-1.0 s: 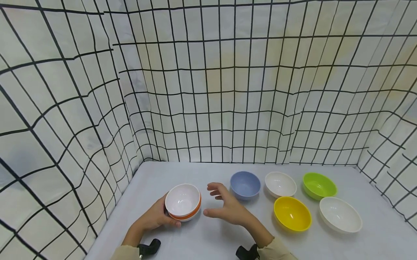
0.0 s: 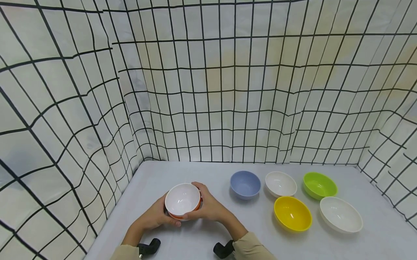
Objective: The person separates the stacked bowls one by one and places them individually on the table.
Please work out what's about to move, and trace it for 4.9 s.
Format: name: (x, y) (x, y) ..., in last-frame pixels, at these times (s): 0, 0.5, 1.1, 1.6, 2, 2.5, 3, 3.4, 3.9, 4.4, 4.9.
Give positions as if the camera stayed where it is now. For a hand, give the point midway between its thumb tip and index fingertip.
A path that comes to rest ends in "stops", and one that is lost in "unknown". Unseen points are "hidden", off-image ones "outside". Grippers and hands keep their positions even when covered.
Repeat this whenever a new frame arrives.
bright white bowl: (182, 199) (182, 200) (182, 199) (182, 199) (185, 194) (190, 190) (194, 185) (198, 182) (203, 179) (207, 177) (214, 176)
right hand: (180, 197) (179, 197) (178, 197) (178, 198) (180, 193) (185, 189) (190, 184) (194, 180) (199, 178) (203, 176) (209, 175)

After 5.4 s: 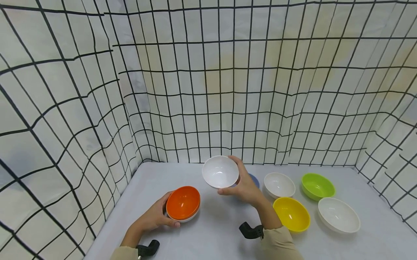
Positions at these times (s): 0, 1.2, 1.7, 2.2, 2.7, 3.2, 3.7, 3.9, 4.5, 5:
bright white bowl: (220, 173) (234, 207) (241, 216) (245, 217) stops
right hand: (215, 172) (230, 205) (236, 213) (239, 214) (240, 215) (241, 215) (241, 215) (241, 214) (240, 213) (241, 209)

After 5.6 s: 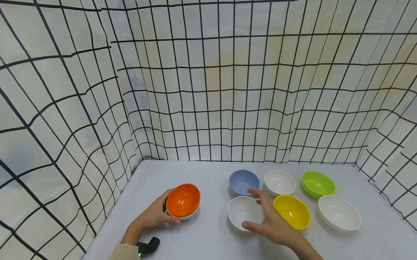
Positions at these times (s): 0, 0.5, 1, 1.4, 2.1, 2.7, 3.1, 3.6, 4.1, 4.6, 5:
orange bowl: (183, 200) (183, 200) (183, 200) (182, 201) (182, 200) (182, 200) (183, 200) (183, 200) (186, 193) (193, 190) (195, 201)
off-white bowl: (185, 217) (185, 217) (185, 217) hidden hidden hidden hidden hidden (177, 209) (178, 204) (177, 195)
right hand: (236, 205) (211, 200) (185, 198) (178, 199) (178, 199) (176, 199) (176, 199) (177, 198) (180, 193) (186, 189) (190, 200)

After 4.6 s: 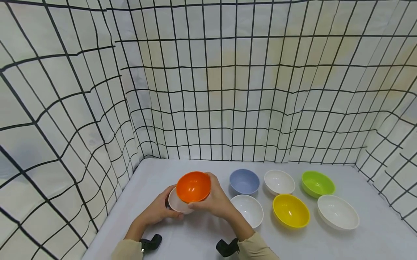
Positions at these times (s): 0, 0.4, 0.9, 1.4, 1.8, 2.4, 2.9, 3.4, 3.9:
orange bowl: (194, 188) (196, 199) (198, 210) (198, 217) (198, 216) (195, 214) stops
off-white bowl: (179, 202) (178, 193) (193, 185) (199, 182) stops
left hand: (176, 199) (179, 196) (182, 187) (188, 182) stops
right hand: (187, 187) (191, 198) (192, 209) (192, 215) stops

